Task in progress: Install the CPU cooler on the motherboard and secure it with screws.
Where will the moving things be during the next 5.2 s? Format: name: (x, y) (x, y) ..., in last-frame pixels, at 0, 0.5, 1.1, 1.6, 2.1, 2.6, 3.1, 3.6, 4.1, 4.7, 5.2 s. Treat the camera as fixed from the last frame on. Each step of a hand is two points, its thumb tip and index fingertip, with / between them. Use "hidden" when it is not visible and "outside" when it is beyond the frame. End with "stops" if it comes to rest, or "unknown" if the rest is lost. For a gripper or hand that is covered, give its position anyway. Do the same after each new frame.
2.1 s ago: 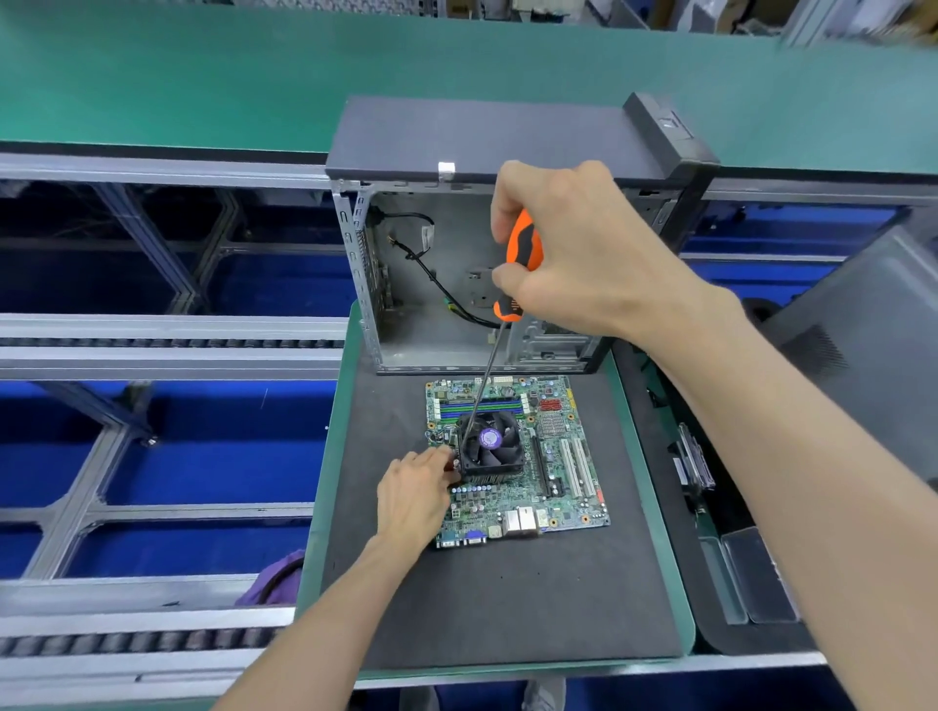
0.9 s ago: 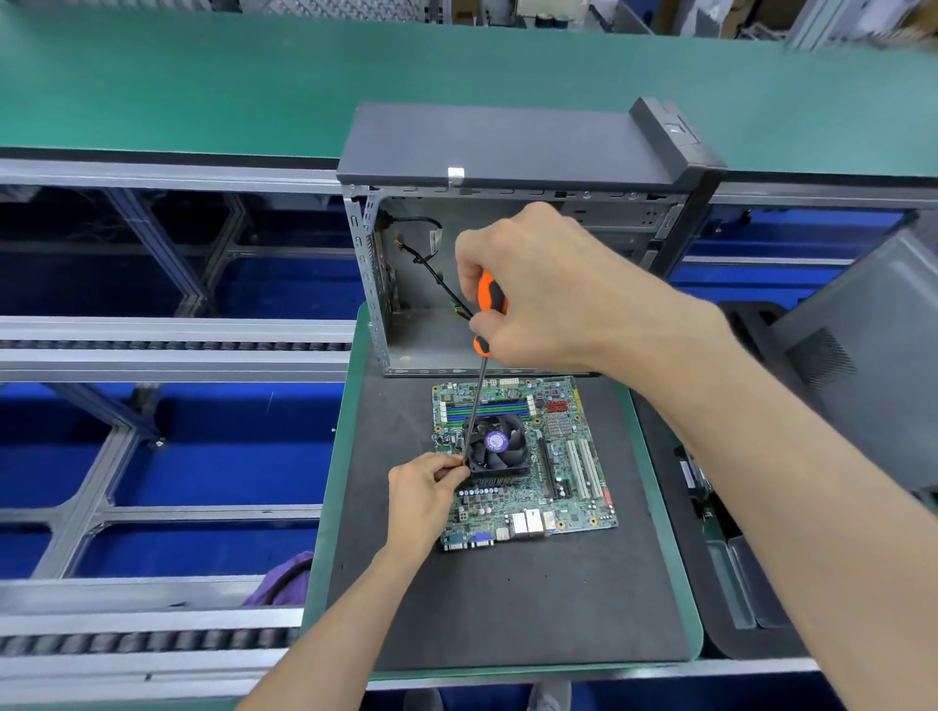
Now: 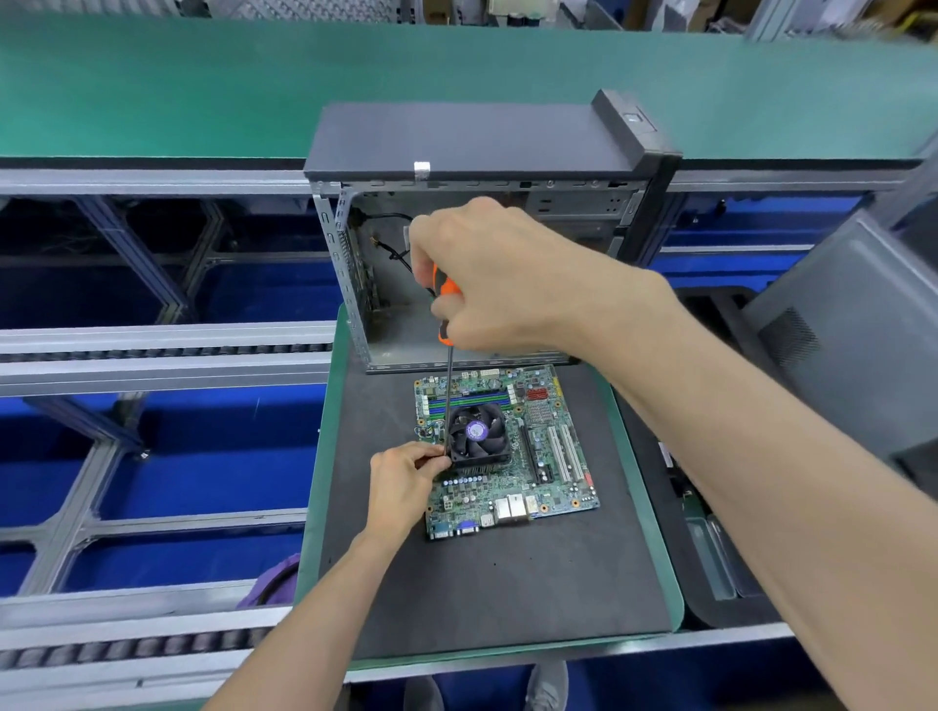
orange and black screwdriver: (450, 352) (452, 351) (453, 343) (453, 349) (448, 344) (448, 338) (450, 340) (449, 343) (457, 333) (528, 392) (518, 489)
left hand: (444, 461)/(442, 454) (444, 465)/(443, 459) (444, 459)/(442, 454) (445, 459)/(444, 459) (446, 457)/(444, 455) (446, 457)/(445, 457) (443, 454)/(443, 456) (443, 455)/(443, 458) (438, 441)/(440, 448) (376, 375)/(379, 369) (391, 481)/(392, 479)
right hand: (447, 295)/(435, 273) (433, 291)/(443, 265) (420, 270)/(458, 245) (433, 284)/(443, 251) (435, 269)/(439, 247) (441, 281)/(434, 255) (427, 274)/(436, 248) (427, 274)/(430, 238) (441, 256)/(435, 220) (592, 406)/(585, 400) (577, 507)/(569, 497)

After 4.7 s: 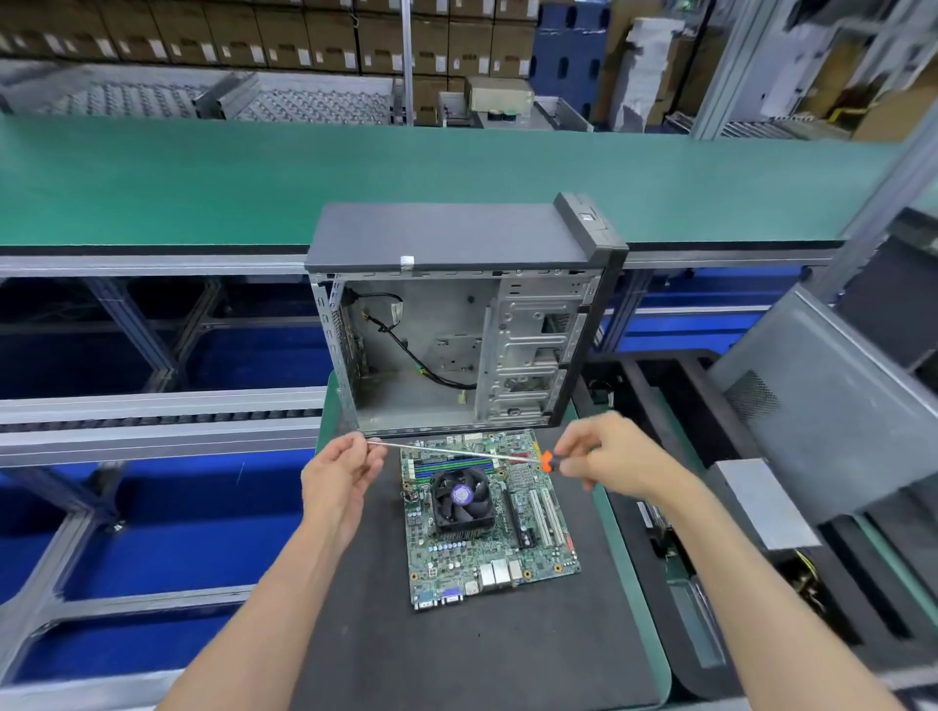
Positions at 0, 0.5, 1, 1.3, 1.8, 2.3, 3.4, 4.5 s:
orange and black screwdriver: (506, 457) (498, 554) (508, 560) (531, 550) (522, 555) (507, 564) (485, 575) (493, 642)
green motherboard with CPU cooler: (488, 515) (488, 515) (486, 516) (482, 515) (484, 503) (481, 514) (476, 530) (478, 530)
left hand: (363, 443)/(367, 437) (376, 549)/(377, 547) (477, 508)/(460, 457) (482, 542)/(471, 470) (475, 525)/(474, 462) (471, 540)/(472, 474) (471, 555)/(467, 483) (473, 554)/(471, 476)
right hand: (563, 470)/(557, 464) (558, 570)/(550, 560) (568, 570)/(550, 559) (576, 561)/(556, 551) (566, 562)/(546, 555) (564, 565)/(537, 556) (533, 569)/(514, 561) (554, 634)/(539, 624)

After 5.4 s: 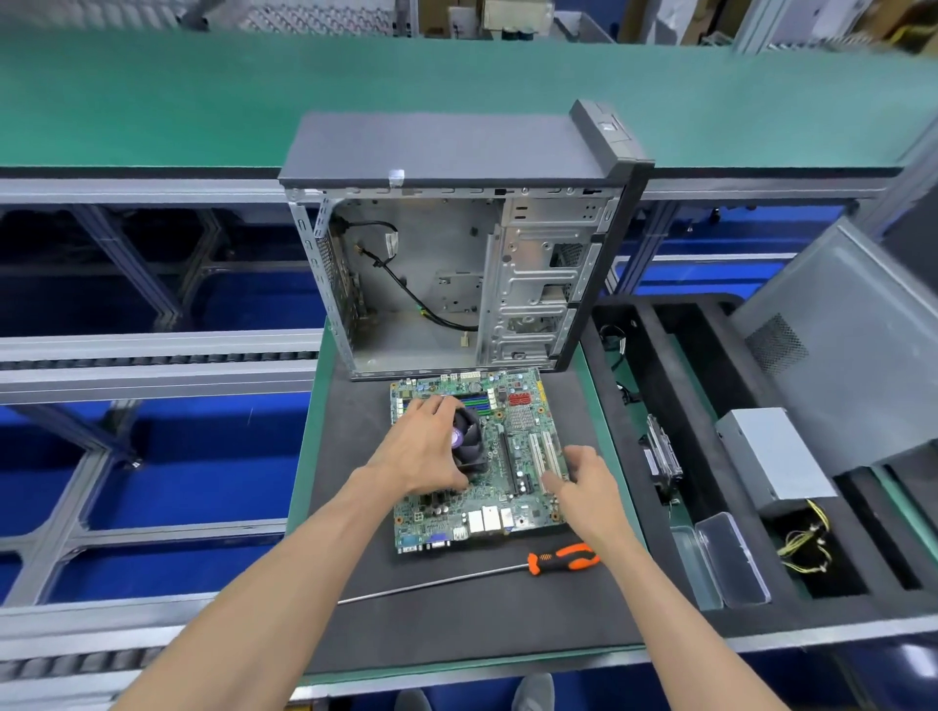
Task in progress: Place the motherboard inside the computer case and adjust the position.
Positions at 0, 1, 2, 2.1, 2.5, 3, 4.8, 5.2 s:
green motherboard with CPU cooler: (476, 457) (510, 489) (535, 461) (534, 459) (552, 457) (582, 470) (496, 388) (508, 369)
open gray computer case: (462, 242) (462, 242) (457, 238) (456, 239) (464, 246) (434, 346) hidden hidden
left hand: (462, 483)/(457, 414) (442, 410)/(448, 356) (491, 162)/(503, 192) (496, 166)/(501, 196) (507, 153)/(510, 192) (429, 153)/(449, 188) unknown
right hand: (543, 470)/(563, 446) (548, 502)/(549, 490) (574, 480)/(579, 488) (573, 478)/(574, 483) (597, 474)/(600, 475) (641, 492)/(634, 487) (546, 392)/(549, 386) (564, 373)/(564, 367)

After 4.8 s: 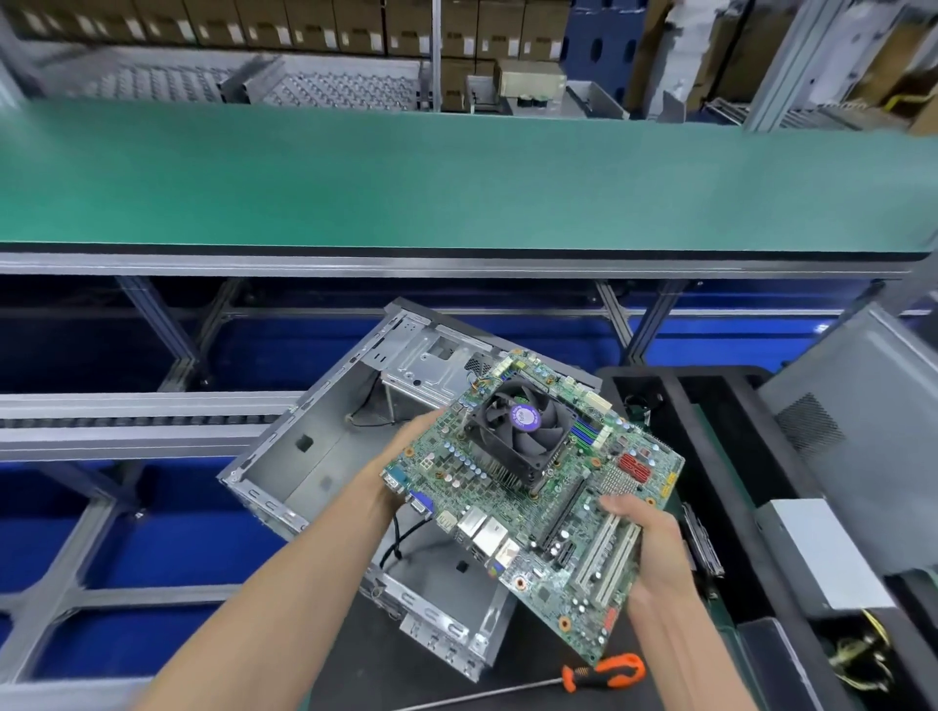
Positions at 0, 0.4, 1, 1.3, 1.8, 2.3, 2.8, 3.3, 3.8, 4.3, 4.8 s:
green motherboard with CPU cooler: (536, 491) (549, 472) (525, 432) (482, 452) (462, 481) (466, 481) (470, 475) (471, 472) (468, 471) (466, 463) (479, 462)
right hand: (592, 502)/(591, 488) (612, 484)/(606, 470) (591, 419)/(588, 404) (534, 430)/(534, 413) (505, 446)/(540, 422) (526, 442)/(555, 420) (538, 452)/(565, 426) (541, 451)/(568, 424) (515, 439)/(525, 396) (434, 453)/(455, 379) (450, 453)/(462, 387)

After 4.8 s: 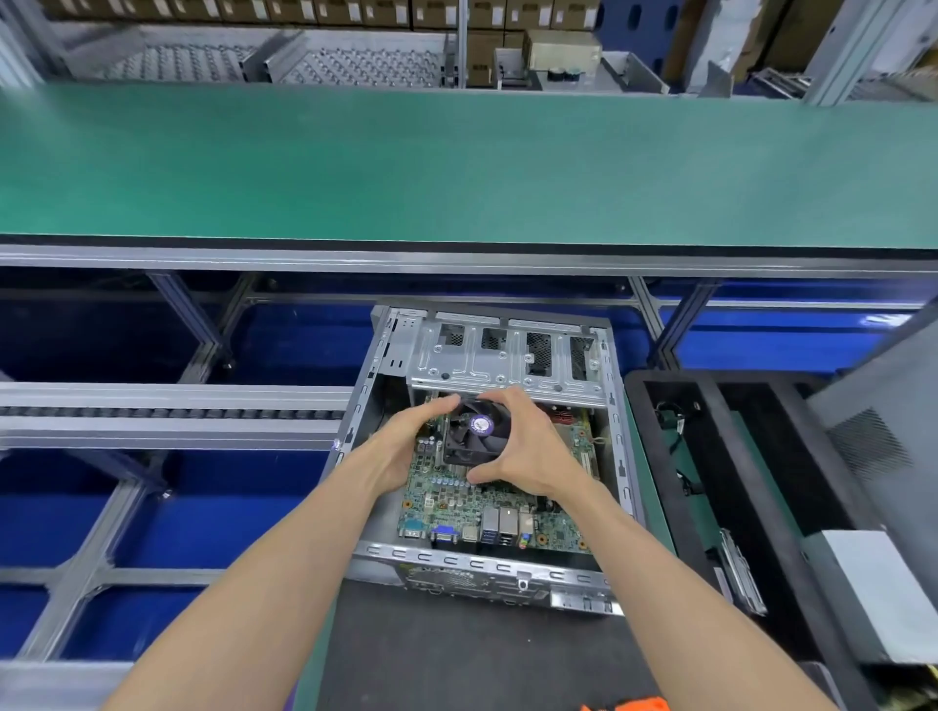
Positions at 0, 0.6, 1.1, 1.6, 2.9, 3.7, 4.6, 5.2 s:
green motherboard with CPU cooler: (495, 484) (500, 475) (502, 477) (516, 477) (505, 480) (498, 474) (502, 478) (508, 482)
left hand: (469, 396)/(467, 410) (438, 461)/(453, 487) (398, 474)/(401, 494) (393, 506)/(399, 520) (429, 508)/(409, 462) (403, 489)/(415, 465) (424, 441)/(425, 466) (456, 401)/(437, 402)
right hand: (464, 474)/(479, 399) (470, 478)/(485, 408) (469, 479)/(484, 409) (483, 476)/(491, 411) (463, 492)/(469, 422) (458, 482)/(464, 414) (464, 485)/(467, 418) (472, 491)/(477, 423)

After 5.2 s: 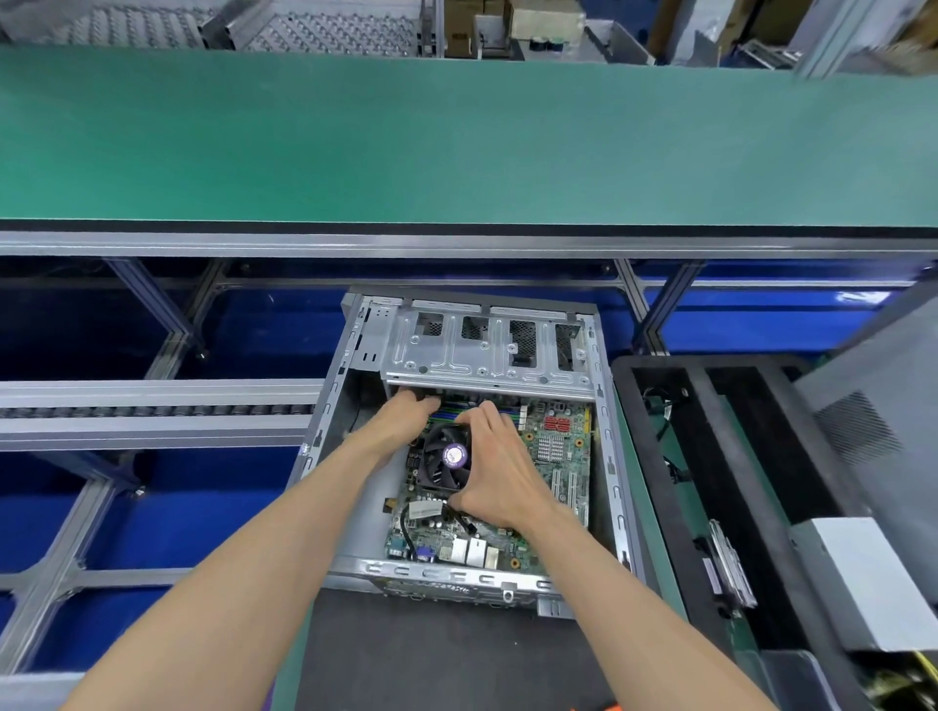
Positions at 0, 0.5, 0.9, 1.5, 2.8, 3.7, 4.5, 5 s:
left hand: (436, 395)/(415, 396) (391, 449)/(407, 457) (410, 444)/(415, 488) (396, 422)/(408, 405) (392, 399)/(380, 413) (410, 399)/(416, 391) (451, 391)/(451, 407) (442, 414)/(443, 412)
right hand: (454, 492)/(458, 420) (456, 490)/(459, 422) (459, 488)/(464, 422) (462, 488)/(461, 419) (477, 495)/(460, 435) (485, 503)/(466, 446) (478, 496)/(462, 436) (477, 498)/(461, 438)

